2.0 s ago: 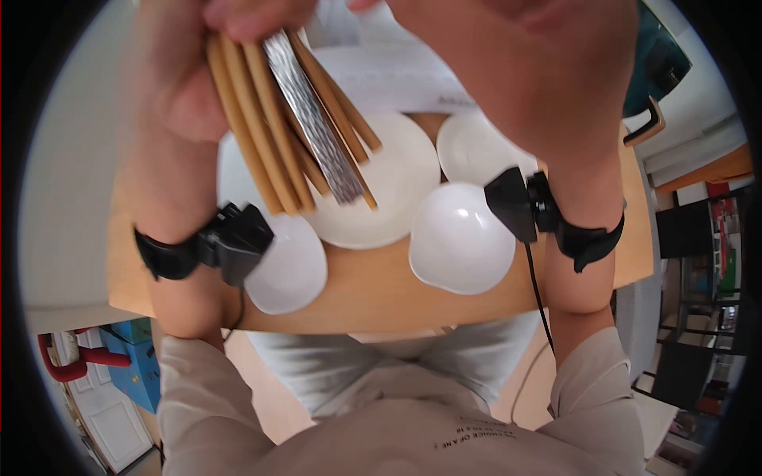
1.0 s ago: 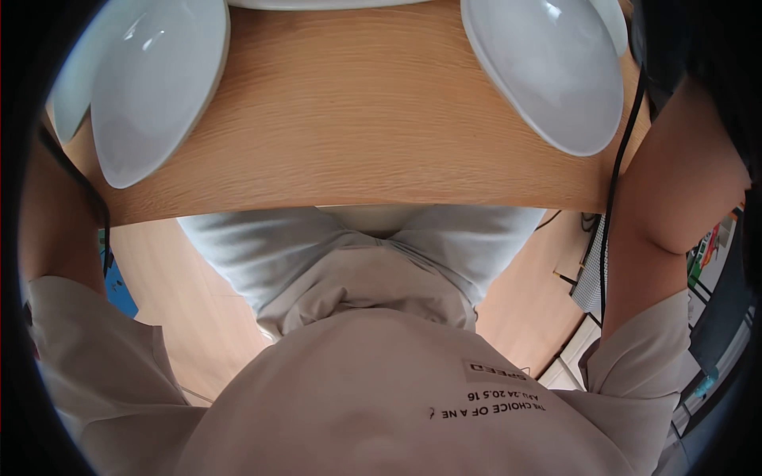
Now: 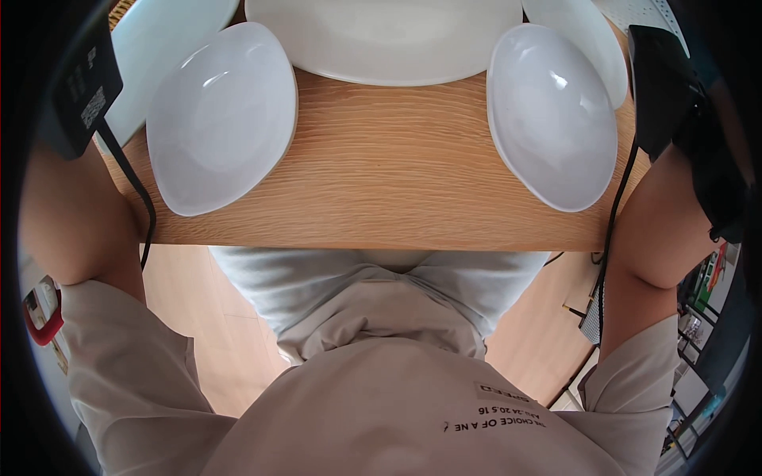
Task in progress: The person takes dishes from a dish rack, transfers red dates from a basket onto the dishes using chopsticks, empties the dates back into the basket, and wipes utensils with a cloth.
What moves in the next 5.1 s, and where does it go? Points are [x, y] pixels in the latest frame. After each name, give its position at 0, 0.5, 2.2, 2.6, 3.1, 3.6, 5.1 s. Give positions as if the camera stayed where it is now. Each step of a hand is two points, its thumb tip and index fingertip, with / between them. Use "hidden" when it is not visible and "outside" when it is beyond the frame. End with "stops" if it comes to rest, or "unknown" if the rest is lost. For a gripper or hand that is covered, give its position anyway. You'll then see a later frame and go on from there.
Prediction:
right hand: [453, 46]/[427, 22] [470, 65]/[446, 38] unknown

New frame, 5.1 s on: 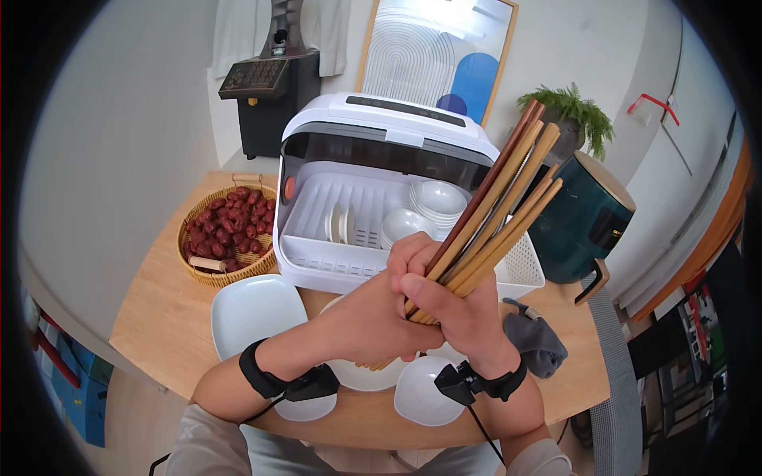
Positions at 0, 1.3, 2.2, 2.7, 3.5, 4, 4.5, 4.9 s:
bundle of wooden chopsticks and metal cutlery: [458, 262] [497, 246] [511, 243] [505, 254] [497, 252] [469, 243] [542, 234] [513, 264]
left hand: [444, 336]/[449, 286] [417, 258]/[464, 294] [452, 308]/[464, 298] [457, 342]/[467, 314] [418, 266]/[452, 283] [405, 264]/[439, 271] [378, 235]/[422, 239] [376, 234]/[420, 241]
right hand: [412, 278]/[410, 285] [462, 227]/[461, 221] [488, 216]/[489, 219] [496, 232]/[480, 222] [454, 245]/[456, 236] [431, 241]/[429, 249] [542, 256]/[559, 258] [526, 288]/[532, 275]

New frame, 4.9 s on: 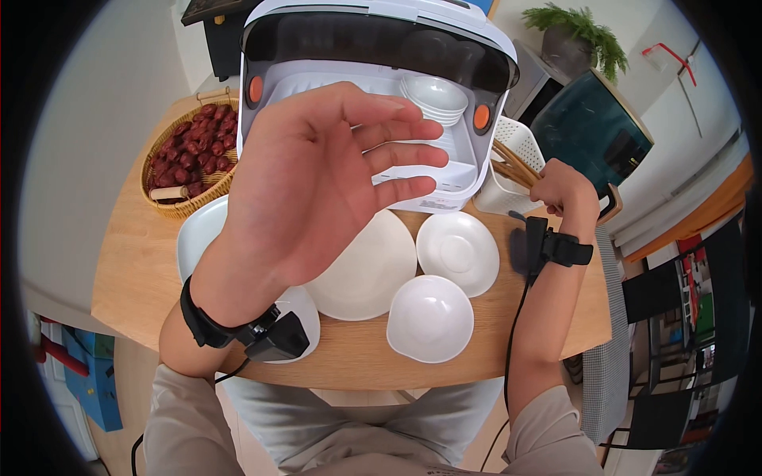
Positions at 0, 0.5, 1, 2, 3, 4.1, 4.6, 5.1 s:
bundle of wooden chopsticks and metal cutlery: [524, 173] [514, 177] [517, 182] [515, 178] [510, 185] stops
pair of wooden chopsticks: hidden hidden hidden hidden hidden [516, 168] [465, 159] [173, 113]
left hand: [352, 97]/[422, 108] [331, 80]/[409, 96] [152, 17]/outside unknown
right hand: [540, 202]/[545, 189] [521, 187]/[530, 172] [526, 185]/[538, 195] [526, 176]/[529, 165] [499, 175]/[500, 169] [576, 161]/[570, 152] [455, 147]/[460, 158] [149, 123]/[177, 129]

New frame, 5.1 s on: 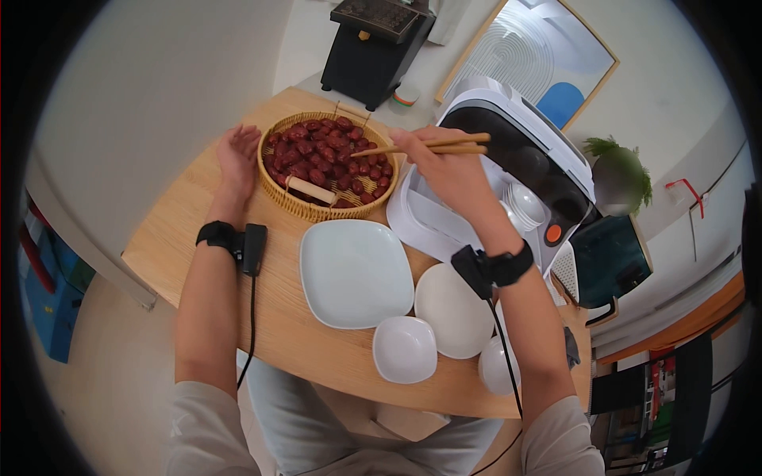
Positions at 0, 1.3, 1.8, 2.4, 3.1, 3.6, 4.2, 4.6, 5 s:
pair of wooden chopsticks: [423, 146] [460, 260] [385, 179] [362, 148] [424, 259] [343, 113] [427, 178] [468, 272] [460, 193]
red date: hidden hidden hidden hidden hidden hidden [349, 177] [396, 254] [392, 253]
right hand: [398, 135]/[405, 156] [445, 258]/[444, 260] [364, 176]/[368, 181] [347, 144]/[351, 152] [398, 256]/[401, 255] [325, 113]/[329, 119] [397, 178]/[398, 175] [447, 272]/[443, 268] [431, 188]/[439, 197]

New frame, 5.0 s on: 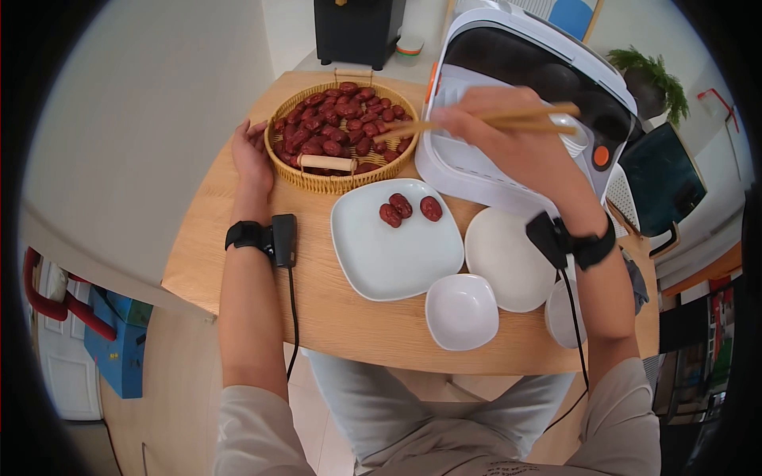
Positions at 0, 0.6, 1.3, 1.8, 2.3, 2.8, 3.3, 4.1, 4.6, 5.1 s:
pair of wooden chopsticks: [480, 123] [370, 99] [581, 273] [425, 91] [345, 78] [533, 237] [575, 239] [305, 96] [586, 241] [606, 299]
red date: hidden hidden [510, 241] [515, 223] stops
red date: hidden hidden hidden hidden hidden [468, 192] [514, 235] stops
red date: hidden hidden hidden hidden hidden hidden hidden hidden [490, 211] [511, 249]
left hand: [243, 121]/[263, 122] [243, 121]/[263, 122] [246, 120]/[264, 122] [257, 117]/[271, 118] [263, 113]/[277, 116] [260, 116]/[276, 116] [252, 117]/[268, 118] [251, 118]/[266, 119] [243, 124]/[262, 120] [251, 123]/[272, 117]
right hand: [444, 124]/[458, 133] [352, 101]/[358, 103] [573, 270]/[571, 263] [399, 93]/[407, 93] [331, 81]/[341, 79] [524, 230]/[522, 222] [561, 235]/[557, 228] [293, 96]/[304, 93] [569, 230]/[565, 226] [600, 309]/[600, 302]

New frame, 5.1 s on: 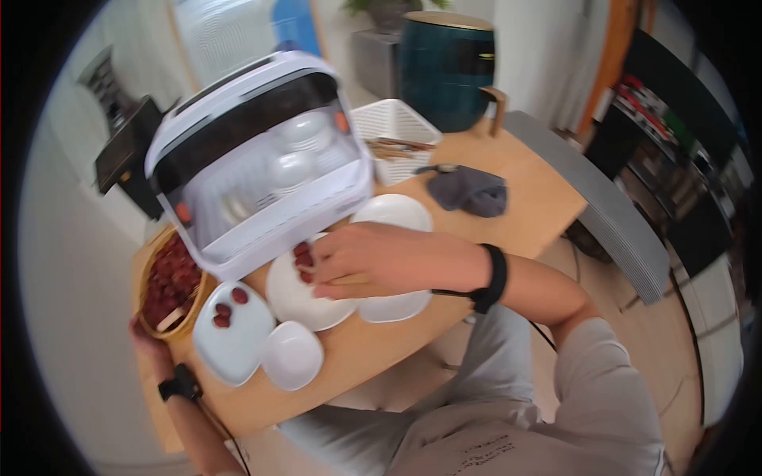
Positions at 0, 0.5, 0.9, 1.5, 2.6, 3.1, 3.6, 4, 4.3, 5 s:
pair of wooden chopsticks: [339, 277] [190, 273] [141, 290] [152, 289] [267, 321] [285, 327] [159, 270] [162, 267] [261, 319] [155, 269]
red date: hidden hidden hidden hidden hidden hidden hidden [159, 282] [253, 346] [265, 364]
right hand: [327, 297]/[344, 281] [175, 291]/[183, 281] [134, 305]/[147, 297] [144, 303]/[161, 293] [259, 338]/[259, 328] [279, 342]/[270, 335] [150, 264]/[160, 265] [154, 278]/[165, 277] [248, 325]/[249, 321] [149, 289]/[158, 279]

